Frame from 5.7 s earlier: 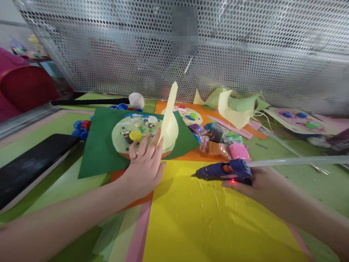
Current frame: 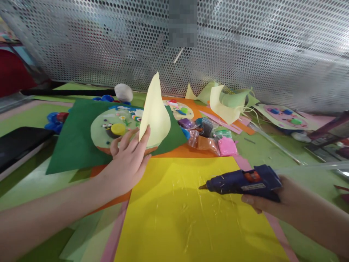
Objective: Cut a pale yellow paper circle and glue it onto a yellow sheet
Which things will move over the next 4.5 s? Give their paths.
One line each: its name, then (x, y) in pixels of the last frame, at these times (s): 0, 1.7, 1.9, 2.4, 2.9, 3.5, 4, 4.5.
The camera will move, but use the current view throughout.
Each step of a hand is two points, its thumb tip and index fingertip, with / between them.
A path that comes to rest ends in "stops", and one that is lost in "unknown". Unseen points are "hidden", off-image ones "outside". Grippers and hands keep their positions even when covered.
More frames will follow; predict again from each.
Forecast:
dark blue hot glue gun: (245, 182) (247, 180) (249, 179) (248, 172) hidden hidden (250, 167) (285, 143)
right hand: (239, 195)/(246, 202) (239, 193)/(234, 185) (244, 190)/(245, 195) (244, 184)/(249, 198) unknown

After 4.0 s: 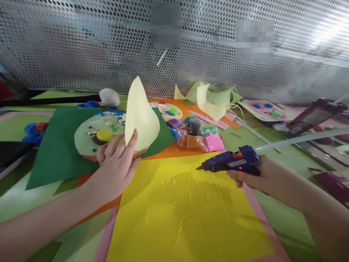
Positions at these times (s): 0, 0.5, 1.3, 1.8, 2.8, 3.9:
dark blue hot glue gun: (233, 160) (260, 135) (283, 156) (283, 156) hidden hidden
bright yellow paper sheet: (183, 207) (183, 207) (183, 207) (183, 231) (190, 120) (205, 119)
pale yellow paper circle: (141, 119) (141, 120) (141, 117) (143, 121) (1, 36) hidden
left hand: (137, 155)/(138, 131) (137, 154)/(135, 131) (133, 153)/(132, 128) (134, 154)/(135, 130) (92, 125)/(50, 69) unknown
right hand: (228, 173)/(240, 185) (252, 141)/(254, 154) (238, 149)/(239, 150) (237, 197)/(229, 177) (214, 111)/(213, 112) (228, 109)/(224, 109)

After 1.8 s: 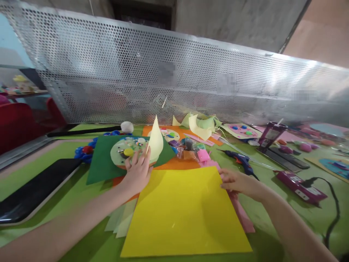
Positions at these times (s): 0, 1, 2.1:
bright yellow paper sheet: (184, 207) (185, 141) (195, 139)
pale yellow paper circle: (155, 142) (115, 112) hidden
left hand: (150, 163)/(150, 148) (134, 143)/(128, 121) unknown
right hand: (217, 186)/(214, 177) (202, 133)/(202, 134) (211, 131)/(209, 131)

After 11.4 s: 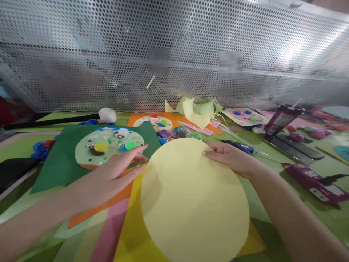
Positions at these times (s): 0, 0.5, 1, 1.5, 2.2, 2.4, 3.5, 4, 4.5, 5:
pale yellow paper circle: (194, 198) (184, 212) (182, 210) (184, 209) (184, 211) (184, 212) (183, 215) (184, 216) (183, 216) (181, 214)
left hand: (141, 165)/(146, 149) (154, 174)/(149, 179) (156, 177)/(149, 181) (154, 175)/(152, 175) (157, 184)/(157, 165) (160, 188)/(158, 166) (160, 204)/(161, 168) (161, 203)/(161, 172) (169, 219)/(171, 173) (169, 229)/(170, 178)
right hand: (201, 154)/(195, 156) (203, 166)/(211, 168) (205, 170)/(207, 169) (205, 168)/(207, 167) (206, 169)/(207, 169) (206, 171)/(208, 170) (209, 164)/(210, 162) (207, 179)/(196, 170) (202, 188)/(188, 169) (176, 211)/(179, 170)

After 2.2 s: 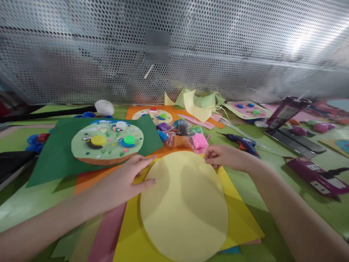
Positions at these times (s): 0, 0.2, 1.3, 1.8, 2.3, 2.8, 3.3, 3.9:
left hand: (156, 177)/(156, 159) (160, 181)/(158, 160) (160, 197)/(161, 161) (161, 196)/(160, 166) (169, 212)/(171, 167) (169, 222)/(170, 171) (168, 229)/(168, 175) (169, 236)/(169, 177)
right hand: (206, 163)/(207, 162) (207, 164)/(208, 163) (210, 157)/(211, 155) (207, 173)/(196, 164) (202, 182)/(188, 163) (177, 204)/(179, 164) (165, 224)/(169, 173) (161, 230)/(167, 176)

